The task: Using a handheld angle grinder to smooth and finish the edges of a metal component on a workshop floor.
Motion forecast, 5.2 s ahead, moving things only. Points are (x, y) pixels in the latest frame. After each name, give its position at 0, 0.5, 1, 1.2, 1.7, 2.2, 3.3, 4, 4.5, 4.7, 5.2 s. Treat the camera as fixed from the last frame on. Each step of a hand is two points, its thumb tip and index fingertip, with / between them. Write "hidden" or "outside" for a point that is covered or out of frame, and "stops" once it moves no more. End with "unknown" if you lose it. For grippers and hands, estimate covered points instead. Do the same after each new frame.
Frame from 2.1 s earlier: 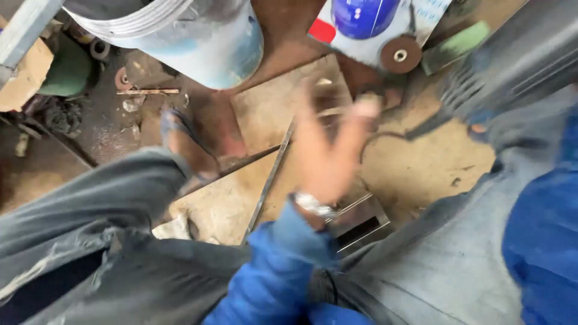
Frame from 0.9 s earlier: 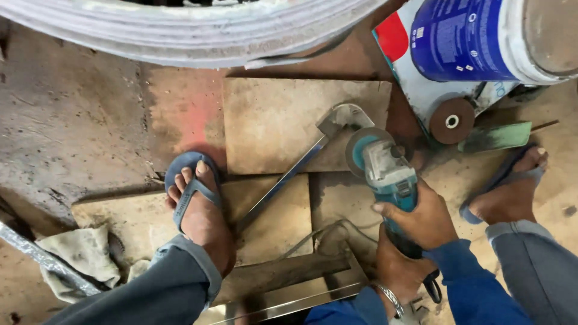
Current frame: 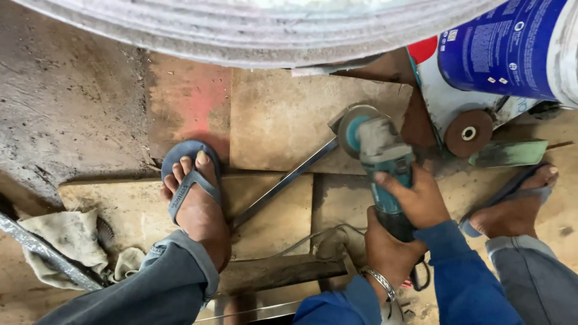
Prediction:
teal angle grinder: (389, 173) (399, 167) (401, 168) (388, 168) (403, 167) (381, 168) (391, 168) (404, 169) (381, 169) (390, 166) (378, 167)
left hand: (432, 233)/(395, 210) (435, 235)/(400, 210) (436, 237)/(400, 212) (439, 229)/(399, 201) (437, 237)/(403, 213) (437, 223)/(393, 190) (432, 233)/(400, 205) (439, 234)/(401, 208) (429, 226)/(393, 198) (426, 231)/(395, 201) (419, 227)/(390, 195)
right hand: (381, 175)/(386, 167) (393, 164)/(396, 160) (395, 166)/(395, 161) (379, 173)/(384, 164) (395, 166)/(400, 162) (366, 176)/(372, 168) (380, 172)/(380, 165) (395, 166)/(397, 163) (367, 174)/(372, 161) (378, 171)/(384, 164) (364, 174)/(375, 159)

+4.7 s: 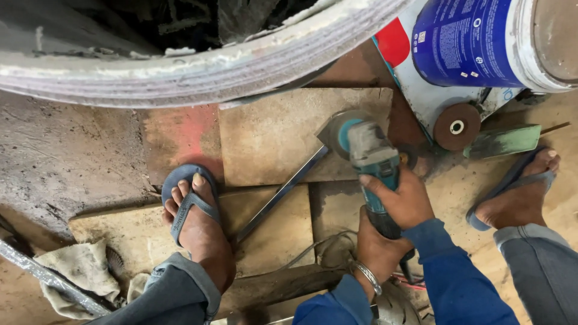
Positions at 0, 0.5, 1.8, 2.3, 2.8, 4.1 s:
teal angle grinder: (377, 172) (366, 173) (377, 172) (359, 176) (369, 172) (371, 174)
left hand: (418, 232)/(387, 205) (411, 229)/(381, 200) (418, 234)/(385, 203) (405, 240)/(373, 216) (417, 234)/(383, 203) (415, 232)/(384, 207)
right hand: (365, 177)/(372, 170) (351, 182)/(363, 166) (363, 174)/(369, 168) (346, 186)/(358, 176) (352, 182)/(366, 171) (356, 180)/(365, 177)

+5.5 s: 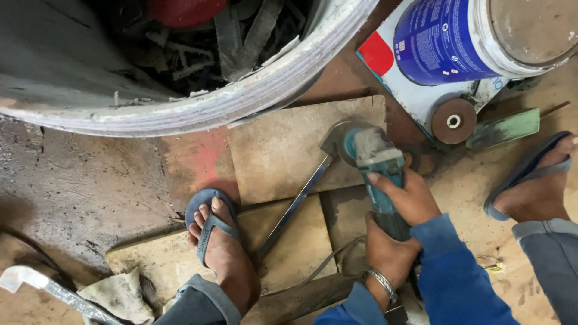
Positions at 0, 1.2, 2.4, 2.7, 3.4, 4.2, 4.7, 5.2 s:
teal angle grinder: (382, 172) (371, 173) (383, 174) (376, 176) (367, 176) (380, 180) (371, 182) (373, 176)
left hand: (426, 226)/(389, 209) (415, 222)/(382, 202) (423, 229)/(389, 207) (422, 227)/(388, 205) (414, 224)/(378, 205) (420, 234)/(380, 212) (422, 228)/(383, 208) (420, 225)/(384, 204)
right hand: (372, 174)/(374, 168) (358, 179)/(364, 168) (372, 177)/(377, 169) (366, 182)/(372, 169) (359, 182)/(364, 165) (368, 185)/(373, 171) (361, 189)/(367, 172) (360, 184)/(371, 170)

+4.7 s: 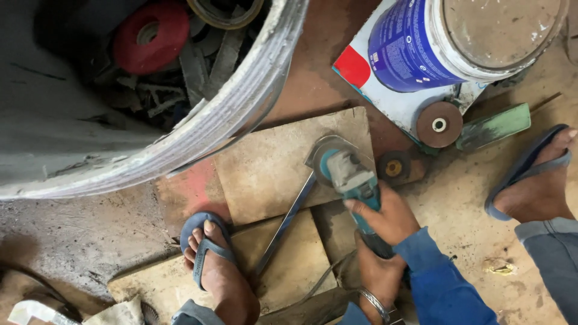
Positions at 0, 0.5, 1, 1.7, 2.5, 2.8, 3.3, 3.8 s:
teal angle grinder: (359, 193) (360, 187) (356, 189) (361, 185) (369, 180) (360, 183) (359, 184) (367, 180)
left hand: (412, 238)/(375, 219) (410, 235)/(375, 214) (412, 232)/(370, 213) (412, 232)/(379, 213) (413, 235)/(382, 215) (415, 231)/(371, 212) (415, 226)/(372, 207) (418, 230)/(378, 210)
right hand: (348, 202)/(356, 183) (347, 197)/(359, 181) (344, 200)/(351, 180) (346, 192)/(357, 179) (355, 185)/(364, 178) (347, 192)/(358, 181) (345, 193)/(357, 180) (352, 189)/(361, 178)

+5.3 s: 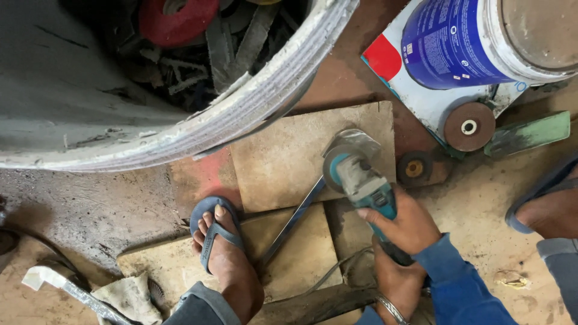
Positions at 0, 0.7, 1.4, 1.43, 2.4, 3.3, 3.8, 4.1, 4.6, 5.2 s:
teal angle grinder: (375, 200) (376, 200) (374, 200) (371, 198) (387, 183) (390, 180) (377, 188) (391, 182) (413, 189) (389, 212)
left hand: (434, 242)/(392, 220) (432, 241)/(391, 221) (431, 242)/(395, 223) (428, 243)/(393, 222) (437, 238)/(397, 212) (439, 238)/(395, 217) (436, 234)/(389, 218) (440, 241)/(405, 223) (449, 261)/(416, 231) (414, 290)/(388, 252)
right hand: (363, 211)/(373, 189) (365, 210)/(374, 185) (361, 210)/(369, 190) (359, 209)/(367, 188) (373, 189)/(382, 180) (377, 187)/(384, 179) (365, 197)/(374, 181) (377, 187)/(383, 179) (398, 189)/(406, 190) (369, 227)/(376, 217)

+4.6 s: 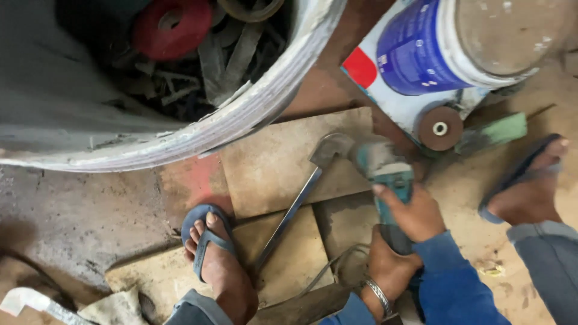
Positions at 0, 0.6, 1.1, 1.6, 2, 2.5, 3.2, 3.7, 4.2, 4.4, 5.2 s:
teal angle grinder: (391, 185) (371, 207) (399, 194) (404, 204) (380, 189) (371, 193) (366, 187) (366, 186) (358, 190) (368, 176) (365, 180)
left hand: (427, 248)/(397, 224) (399, 279)/(373, 246) (445, 262)/(393, 228) (472, 262)/(430, 238) (434, 242)/(398, 218) (435, 230)/(396, 211) (424, 227)/(364, 217) (424, 222)/(367, 212) (419, 217)/(367, 210) (423, 216)/(382, 204) (420, 218)/(379, 204)
right hand: (378, 186)/(386, 187) (354, 222)/(359, 214) (382, 216)/(400, 187) (382, 217)/(405, 185) (366, 206)/(379, 194) (357, 208)/(371, 203) (353, 197)/(359, 182) (351, 196)/(360, 186) (344, 199)/(351, 186) (355, 185)/(365, 177) (353, 188)/(364, 184)

